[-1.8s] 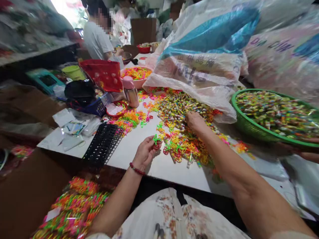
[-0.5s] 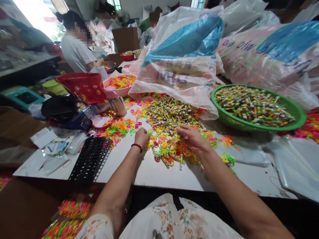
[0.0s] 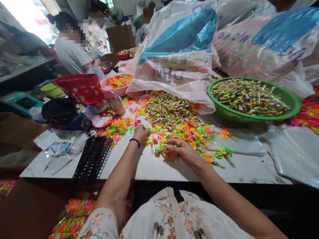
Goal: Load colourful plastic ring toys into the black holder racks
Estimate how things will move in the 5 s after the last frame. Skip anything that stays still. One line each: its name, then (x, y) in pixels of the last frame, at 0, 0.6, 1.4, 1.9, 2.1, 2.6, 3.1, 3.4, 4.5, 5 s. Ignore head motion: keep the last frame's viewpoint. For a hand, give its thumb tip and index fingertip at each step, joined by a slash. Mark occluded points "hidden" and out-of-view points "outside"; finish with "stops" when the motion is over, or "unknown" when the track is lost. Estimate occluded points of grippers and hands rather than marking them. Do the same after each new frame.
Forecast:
small candy tubes: (174, 145) (170, 140) (168, 150) (168, 153) (168, 154) (177, 150) (185, 150) (179, 148) hidden hidden
green and yellow toy bicycle: (149, 133) (158, 146) (158, 153) (161, 155) (161, 156) (168, 147) (166, 147) (166, 147) hidden hidden
left hand: (150, 131)/(146, 129) (152, 146)/(155, 145) (154, 145)/(155, 148) (157, 146)/(157, 149) (159, 145)/(158, 151) (158, 138)/(161, 144) (153, 122)/(154, 123) (150, 126)/(150, 128) unknown
right hand: (167, 146)/(166, 144) (167, 143)/(167, 146) (165, 152)/(162, 152) (165, 154)/(163, 156) (165, 155)/(162, 154) (177, 151)/(172, 148) (184, 150)/(179, 145) (173, 147)/(170, 144) unknown

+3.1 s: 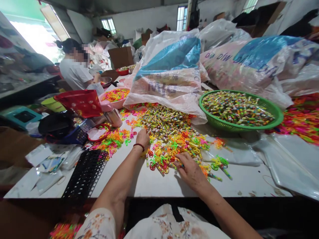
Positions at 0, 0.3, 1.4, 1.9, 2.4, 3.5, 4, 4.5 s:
small candy tubes: (178, 162) (172, 160) hidden hidden hidden (173, 176) (174, 176) (172, 179)
yellow plastic toy bicycle: hidden (145, 140) hidden hidden (164, 166) (163, 178) stops
left hand: (148, 133)/(149, 134) (144, 137)/(145, 139) unknown
right hand: (177, 162)/(173, 157) (166, 159)/(164, 156) unknown

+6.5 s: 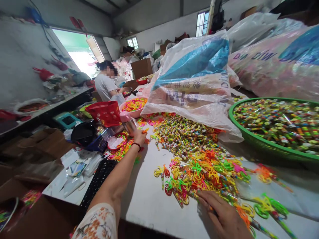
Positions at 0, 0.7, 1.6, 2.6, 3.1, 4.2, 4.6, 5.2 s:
small candy tubes: (203, 201) (194, 194) (194, 202) (200, 180) hidden hidden hidden hidden
orange plastic toy bicycle: hidden (164, 181) (179, 206) hidden hidden hidden hidden hidden
right hand: (205, 203)/(195, 194) (188, 198)/(188, 195) (187, 203)/(188, 198) (199, 186)/(196, 180) (139, 156)/(139, 151) (128, 137)/(130, 137) (132, 144)/(133, 139) (140, 145)/(140, 141)

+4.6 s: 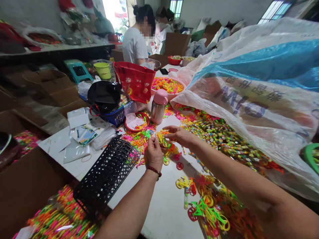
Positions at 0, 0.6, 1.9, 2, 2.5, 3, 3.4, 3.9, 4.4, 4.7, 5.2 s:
tangled bunch of toy bicycles: (160, 138) (160, 139) (164, 136) (164, 136) (168, 135) (171, 131) (171, 132) (171, 132) hidden hidden hidden
orange toy bicycle with yellow wheels: hidden hidden hidden hidden hidden (160, 139) (158, 139) (146, 137) (149, 137) (146, 136) hidden
left hand: (157, 138)/(158, 139) (154, 139)/(154, 137) (158, 136)/(158, 133) (158, 136)/(158, 133) (166, 140)/(162, 136) (164, 140)/(161, 140) (160, 139)/(158, 137) (152, 133)/(150, 135) (156, 134)/(149, 133) (149, 134)/(149, 137) (147, 134)/(149, 138)
right hand: (163, 137)/(163, 130) (168, 141)/(167, 135) (171, 139)/(169, 133) (171, 139)/(169, 133) (171, 138)/(173, 137) (172, 134)/(177, 134) (172, 141)/(176, 140) (169, 155)/(170, 152) (175, 131)/(175, 127) (170, 129)/(170, 127) (159, 125)/(164, 122)

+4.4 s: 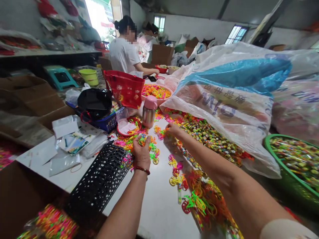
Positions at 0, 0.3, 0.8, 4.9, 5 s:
orange toy bicycle with yellow wheels: (142, 140) (139, 139) hidden (151, 147) (151, 147)
left hand: (149, 136)/(142, 136) (142, 137)/(141, 140) (140, 137)/(142, 141) (151, 137)/(150, 140) (153, 139)/(152, 141)
right hand: (166, 133)/(166, 129) (161, 131)/(161, 129) (150, 128)/(155, 125) (221, 185)/(213, 184) (235, 215)/(223, 209)

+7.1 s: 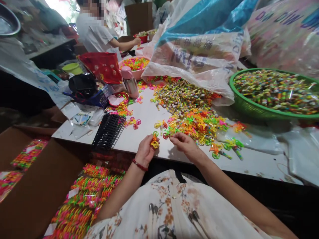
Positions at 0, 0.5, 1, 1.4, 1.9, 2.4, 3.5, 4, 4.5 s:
orange toy bicycle with yellow wheels: (155, 141) (163, 143) (167, 152) (164, 150) (166, 151) (165, 150) hidden hidden hidden
toy bicycle with pink wheels: (134, 123) (134, 123) (134, 123) (134, 123) (134, 123) (134, 123) (138, 127) (136, 128) (140, 126)
left hand: (154, 134)/(155, 136) (167, 145)/(163, 142) (165, 150)/(167, 146) (165, 142)/(160, 140) (165, 141)/(161, 144) (166, 142)/(163, 143) (137, 128)/(135, 125) (132, 126)/(131, 127) (136, 127)/(135, 129)
right hand: (170, 138)/(173, 140) (178, 144)/(176, 145) (172, 149)/(170, 148) (169, 149)/(168, 147) (170, 152)/(168, 149) (171, 153)/(167, 151) (178, 143)/(173, 136) (166, 154)/(160, 152) (165, 154)/(160, 151)

